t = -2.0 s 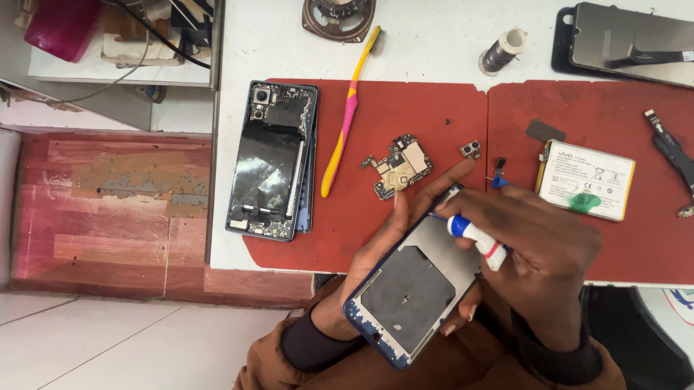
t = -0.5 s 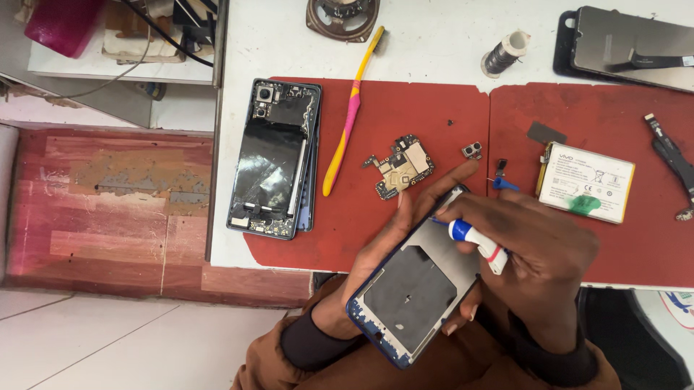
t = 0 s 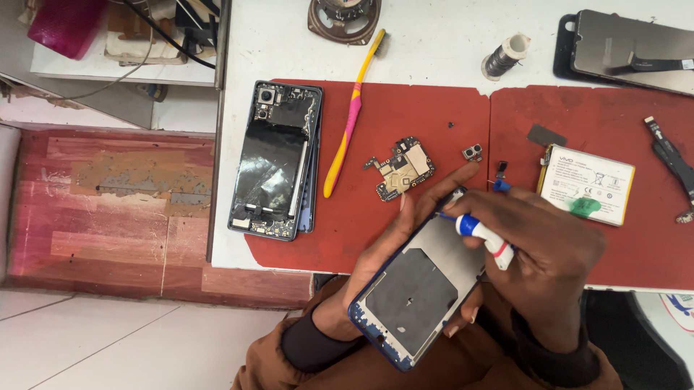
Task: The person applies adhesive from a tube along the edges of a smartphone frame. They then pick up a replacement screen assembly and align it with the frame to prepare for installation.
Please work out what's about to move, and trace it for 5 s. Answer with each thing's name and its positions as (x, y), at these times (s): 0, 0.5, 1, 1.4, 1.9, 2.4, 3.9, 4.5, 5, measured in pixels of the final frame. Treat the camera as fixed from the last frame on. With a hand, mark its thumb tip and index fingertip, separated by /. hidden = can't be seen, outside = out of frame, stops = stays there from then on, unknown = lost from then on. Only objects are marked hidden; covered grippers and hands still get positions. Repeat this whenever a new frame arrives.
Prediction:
white glue tube with blue nozzle: (484, 234) (489, 223) (492, 218) (491, 216) (491, 217) (494, 216) (495, 217) (487, 227) (490, 225)
right hand: (482, 225)/(463, 195) (484, 213)/(468, 185) (491, 216)/(471, 182) (493, 210)/(474, 180) (497, 214)/(473, 179) (496, 219)/(477, 180) (494, 219)/(477, 178) (487, 219)/(470, 188) (483, 215)/(471, 185)

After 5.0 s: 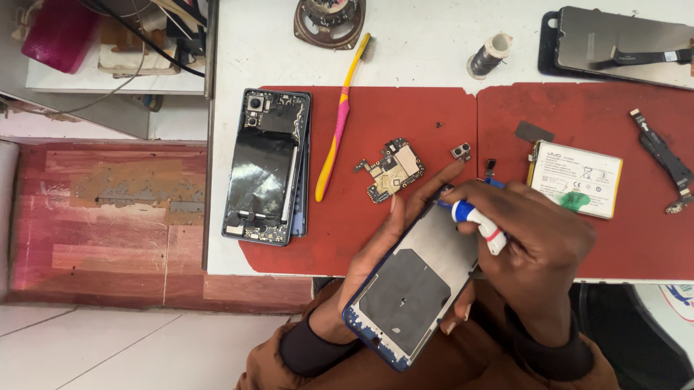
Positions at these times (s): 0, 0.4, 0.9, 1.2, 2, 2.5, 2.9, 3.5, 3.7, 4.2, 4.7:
white glue tube with blue nozzle: (479, 220) (483, 211) (483, 212) (480, 218) (486, 211) (484, 209) (486, 212) (495, 212) (495, 212) (497, 213) (502, 212)
left hand: (382, 198)/(452, 177) (386, 194)/(452, 184) (385, 194)/(451, 182) (381, 199)/(452, 178) (388, 196)/(452, 183) (392, 195)/(454, 180) (400, 198)/(449, 180) (401, 200)/(452, 182) stops
right hand: (472, 211)/(459, 181) (480, 206)/(465, 175) (480, 208)/(465, 175) (481, 211)/(461, 179) (478, 203)/(473, 172) (474, 200)/(470, 170) (479, 207)/(469, 174) (487, 203)/(479, 173) (487, 203)/(478, 171) (489, 206)/(480, 174) (491, 197)/(487, 171)

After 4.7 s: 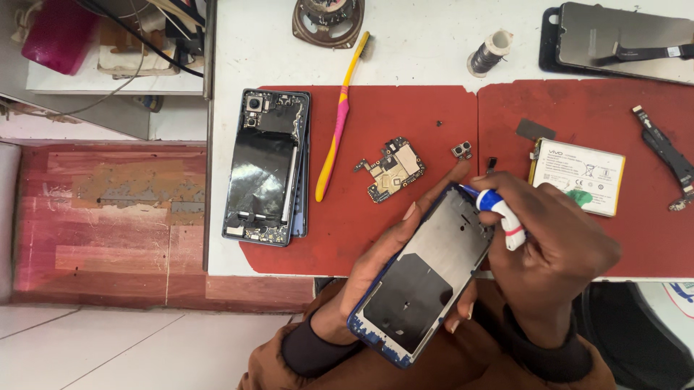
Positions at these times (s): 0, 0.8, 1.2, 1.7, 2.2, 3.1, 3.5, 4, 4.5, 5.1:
white glue tube with blue nozzle: (502, 211) (500, 209) (497, 213) (503, 213) (509, 215) (517, 222) (519, 221) (516, 224) (518, 230) (516, 233)
left hand: (406, 201)/(457, 184) (411, 201)/(458, 184) (411, 205)/(456, 185) (418, 209)/(459, 178) (418, 213)/(456, 177) (420, 209)/(457, 170) (421, 212)/(456, 169) (413, 215)/(445, 170) (413, 215)/(447, 159) (420, 218)/(445, 166)
right hand: (491, 197)/(487, 171) (487, 199)/(486, 173) (488, 201)/(484, 176) (497, 206)/(488, 178) (506, 214)/(492, 182) (519, 220)/(499, 183) (524, 213)/(497, 179) (519, 227)/(499, 183) (513, 224)/(503, 187) (509, 226)/(502, 192)

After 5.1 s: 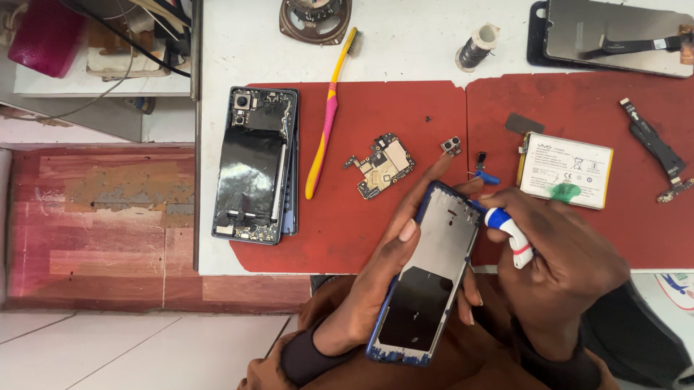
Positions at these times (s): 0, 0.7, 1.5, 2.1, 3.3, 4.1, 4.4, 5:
blue smartphone frame: (424, 274) (424, 272) (416, 272) (426, 277) (431, 278) (430, 282) stops
white glue tube with blue nozzle: (511, 229) (517, 230) (531, 255) (523, 248) (524, 237) (514, 240) (515, 239) (506, 256)
left hand: (411, 218)/(438, 162) (401, 224)/(428, 163) (370, 227)/(418, 168) (397, 252)/(432, 181) (407, 251)/(435, 178) (407, 256)/(437, 179) (421, 268)/(447, 188) (427, 268)/(440, 200)
right hand: (504, 222)/(496, 187) (510, 229)/(502, 197) (507, 228)/(508, 214) (500, 222)/(505, 212) (511, 213)/(507, 198) (509, 225)/(500, 205) (512, 226)/(504, 209) (499, 236)/(494, 220)

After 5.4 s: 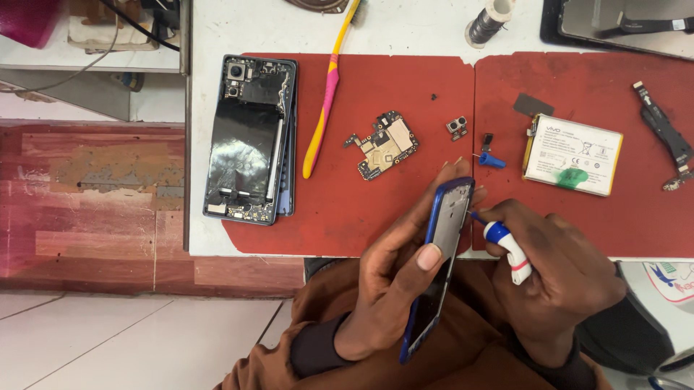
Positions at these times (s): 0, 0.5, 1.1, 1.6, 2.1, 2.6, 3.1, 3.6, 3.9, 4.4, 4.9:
blue smartphone frame: (438, 268) (439, 266) (423, 252) (437, 266) (431, 259) (415, 249) (412, 251) (408, 245) (417, 248) (406, 241) (415, 227)
white glue tube with blue nozzle: (509, 243) (511, 240) (486, 247) (515, 220) (502, 225) (478, 238) (479, 220) (474, 229) (485, 219) (474, 234) (507, 226)
left hand: (431, 250)/(444, 178) (431, 251)/(444, 178) (408, 241)/(412, 160) (428, 261)/(436, 181) (419, 252)/(426, 172) (402, 237)/(400, 159) (389, 238)/(391, 160) (387, 227)/(385, 148) (398, 228)/(394, 146) (384, 216)/(388, 145) (369, 202)/(383, 148)
right hand: (502, 224)/(498, 208) (499, 220)/(497, 198) (471, 225)/(477, 209) (504, 200)/(496, 182) (495, 204)/(488, 188) (468, 214)/(468, 195) (468, 204)/(467, 185) (463, 210)/(462, 190) (466, 203)/(469, 183) (464, 218)/(463, 200) (493, 207)/(494, 187)

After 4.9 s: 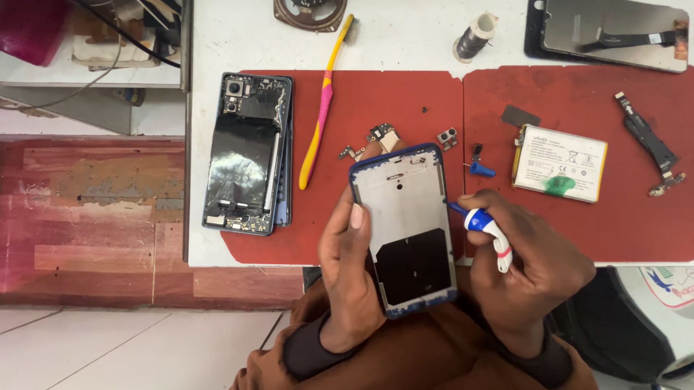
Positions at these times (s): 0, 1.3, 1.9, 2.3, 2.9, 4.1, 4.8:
blue smartphone frame: (403, 231) (377, 221) (390, 235) (402, 245) (428, 255) (413, 239) (389, 253)
white glue tube with blue nozzle: (491, 229) (460, 219) (457, 229) (456, 247) (470, 233) (514, 237) (522, 197)
left hand: (359, 207)/(373, 157) (324, 208)/(343, 139) (360, 247)/(365, 161) (401, 276)/(377, 181) (466, 340)/(412, 218) (499, 333)/(370, 182) (427, 326)/(356, 232)
right hand: (478, 211)/(477, 193) (443, 200)/(447, 181) (444, 205)/(443, 190) (436, 218)/(446, 203) (468, 207)/(465, 196) (493, 229)/(481, 209) (501, 183)/(497, 164)

